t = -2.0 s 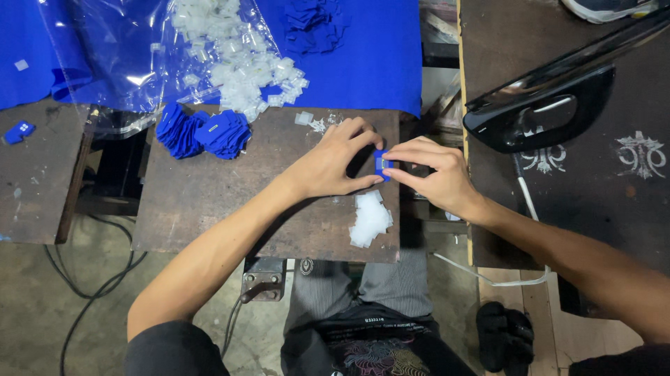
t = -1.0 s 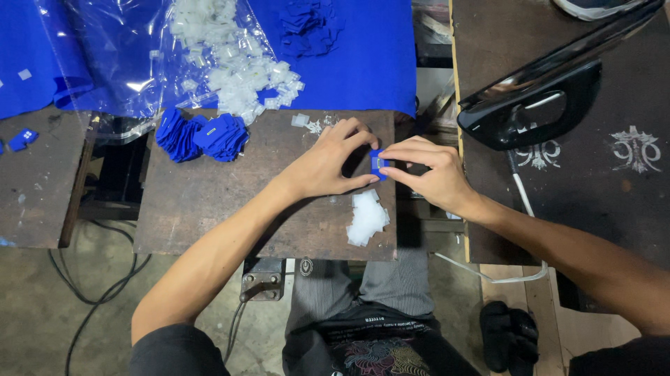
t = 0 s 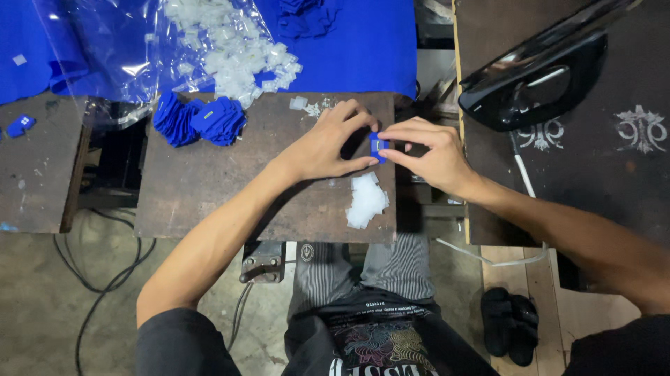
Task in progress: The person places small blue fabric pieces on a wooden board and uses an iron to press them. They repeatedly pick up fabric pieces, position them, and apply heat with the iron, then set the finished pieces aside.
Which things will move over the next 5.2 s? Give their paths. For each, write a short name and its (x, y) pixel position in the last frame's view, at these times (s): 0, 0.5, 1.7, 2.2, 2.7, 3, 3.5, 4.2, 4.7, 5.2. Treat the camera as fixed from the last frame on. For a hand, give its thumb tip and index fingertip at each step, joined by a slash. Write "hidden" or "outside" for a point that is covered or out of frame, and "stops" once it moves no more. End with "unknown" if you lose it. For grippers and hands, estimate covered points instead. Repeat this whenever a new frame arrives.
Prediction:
black clothes iron: (542, 75) (542, 75) (542, 75) (542, 75) (542, 75) (542, 75) (542, 75) (535, 57) (481, 124) (468, 132)
left hand: (376, 164)/(374, 132) (376, 166)/(374, 133) (375, 165)/(372, 132) (375, 164)/(372, 132) (376, 164)/(372, 132) (375, 164)/(373, 131) (375, 162)/(376, 131) (375, 168)/(346, 127) (368, 170)/(335, 107) (370, 171)/(336, 106)
right hand: (380, 150)/(378, 138) (382, 153)/(382, 140) (383, 150)/(379, 136) (383, 151)/(379, 135) (383, 150)/(379, 134) (384, 152)/(381, 131) (631, 52)/(650, 46) (570, 41)/(579, 47) (464, 125)/(441, 92) (448, 133)/(434, 104)

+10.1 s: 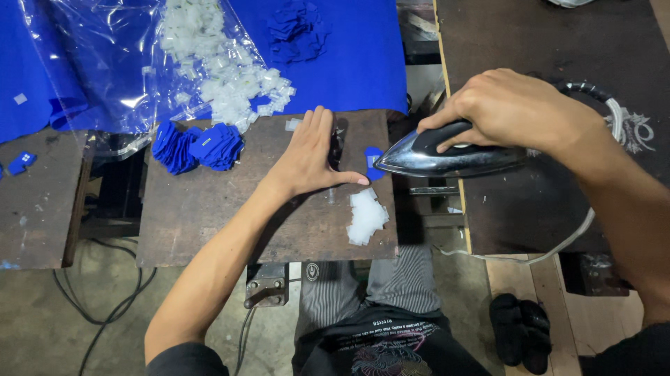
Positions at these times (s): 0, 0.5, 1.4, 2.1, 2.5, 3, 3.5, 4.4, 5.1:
black clothes iron: (455, 150) (487, 114) (524, 81) stops
small blue fabric piece: (374, 164) (374, 164) (374, 164) (376, 165) (377, 164) (379, 143) (381, 143) (377, 150) (378, 148)
clear transfer label film: (373, 161) (373, 161) (373, 161) (374, 161) (374, 159) (379, 142) (380, 143) (382, 152) (385, 151)
left hand: (370, 184)/(332, 135) (370, 183)/(333, 135) (377, 180)/(378, 135) (372, 179)/(381, 133) (370, 176)/(380, 133) (376, 164)/(362, 118) (372, 155)/(363, 115) (375, 161)/(368, 119) (373, 160)/(367, 116)
right hand: (441, 151)/(422, 129) (482, 101)/(458, 83) (552, 76)/(568, 82) (401, 145)/(396, 121) (390, 147)/(391, 126) (386, 151)/(390, 134) (389, 150)/(384, 139) stops

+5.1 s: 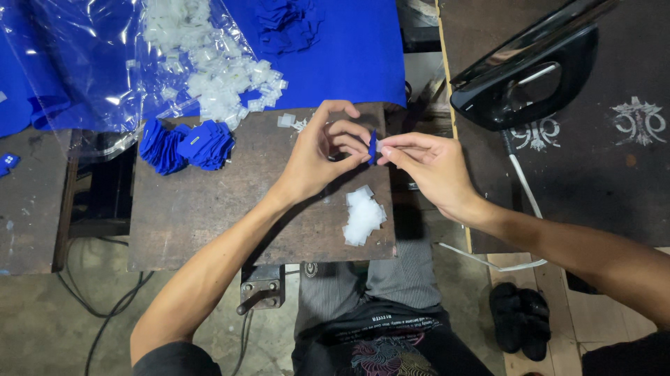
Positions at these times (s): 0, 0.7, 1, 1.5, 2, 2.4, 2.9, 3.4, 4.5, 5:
small blue fabric piece: (373, 147) (365, 133) (362, 134) (380, 161) (374, 160) (374, 158) (199, 112) (199, 135) stops
clear transfer label film: (380, 149) (384, 149) (366, 208) hidden hidden hidden hidden hidden hidden hidden
left hand: (368, 160)/(359, 114) (356, 147)/(348, 108) (350, 147)/(342, 109) (369, 171)/(370, 122) (371, 166)/(366, 121) (370, 173)/(363, 122) (207, 104)/(200, 104) (192, 128)/(185, 122) (331, 135)/(323, 132) (330, 141)/(320, 143)
right hand: (383, 151)/(380, 141) (389, 153)/(385, 142) (375, 210)/(369, 211) (381, 165)/(385, 124) (381, 163)/(383, 139) (383, 161)/(387, 140) (382, 167)/(380, 150) (383, 166)/(381, 150) (387, 172)/(373, 159) (394, 181)/(374, 161)

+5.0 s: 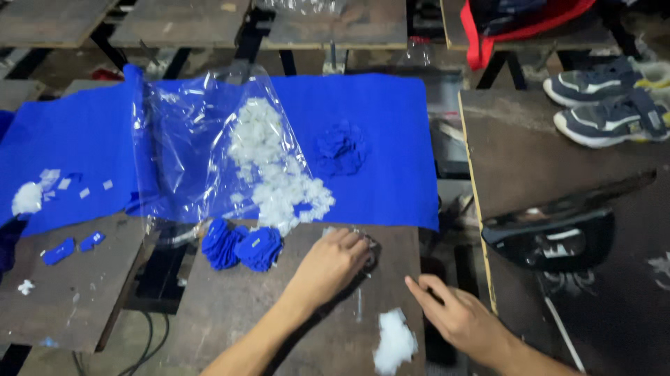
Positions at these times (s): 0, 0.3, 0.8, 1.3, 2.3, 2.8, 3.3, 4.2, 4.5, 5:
loose pile of blue fabric pieces: (339, 149) (339, 149) (349, 136) (352, 143) (358, 171) (359, 178) (361, 183) (372, 190) stops
left hand: (369, 253)/(360, 254) (370, 244)/(366, 246) (368, 154)/(339, 119) (352, 134)/(336, 116) (347, 157)/(352, 153) (346, 153)/(354, 150) (346, 152)/(352, 152) (375, 206)/(372, 196) (371, 199)/(370, 197) (376, 210)/(375, 209)
right hand: (427, 303)/(409, 281) (424, 296)/(407, 273) (426, 291)/(408, 269) (380, 171)/(371, 146) (363, 143)/(355, 134) (372, 154)/(364, 143) (379, 162)/(370, 153) (420, 281)/(408, 266) (428, 283)/(408, 268) (431, 280)/(409, 265)

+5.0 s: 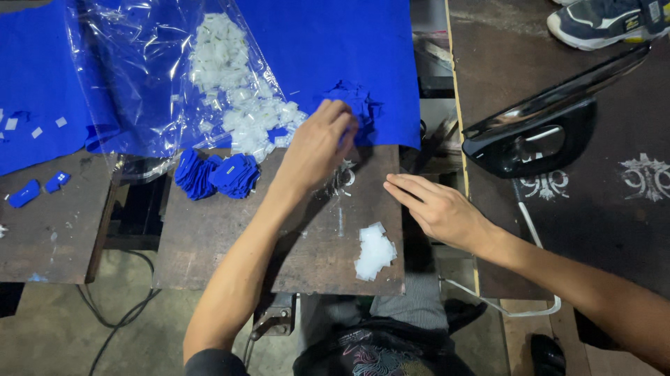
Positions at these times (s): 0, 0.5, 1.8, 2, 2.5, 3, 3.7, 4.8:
small blue fabric piece: (352, 146) (376, 205) (373, 199) stops
clear transfer label film: hidden hidden hidden hidden hidden (372, 165) (401, 190) (393, 187)
left hand: (352, 135)/(351, 134) (367, 210)/(370, 207) (300, 126)/(303, 119) (310, 129)/(307, 121) (299, 123)/(297, 123) (363, 171)/(372, 162) (398, 195)/(403, 178) (391, 192)/(398, 177)
right hand: (409, 199)/(387, 186) (411, 199)/(391, 188) (405, 208)/(381, 197) (406, 207)/(382, 196) (406, 208)/(382, 196) (409, 189)/(395, 171) (403, 194)/(404, 192) (392, 197)/(399, 165)

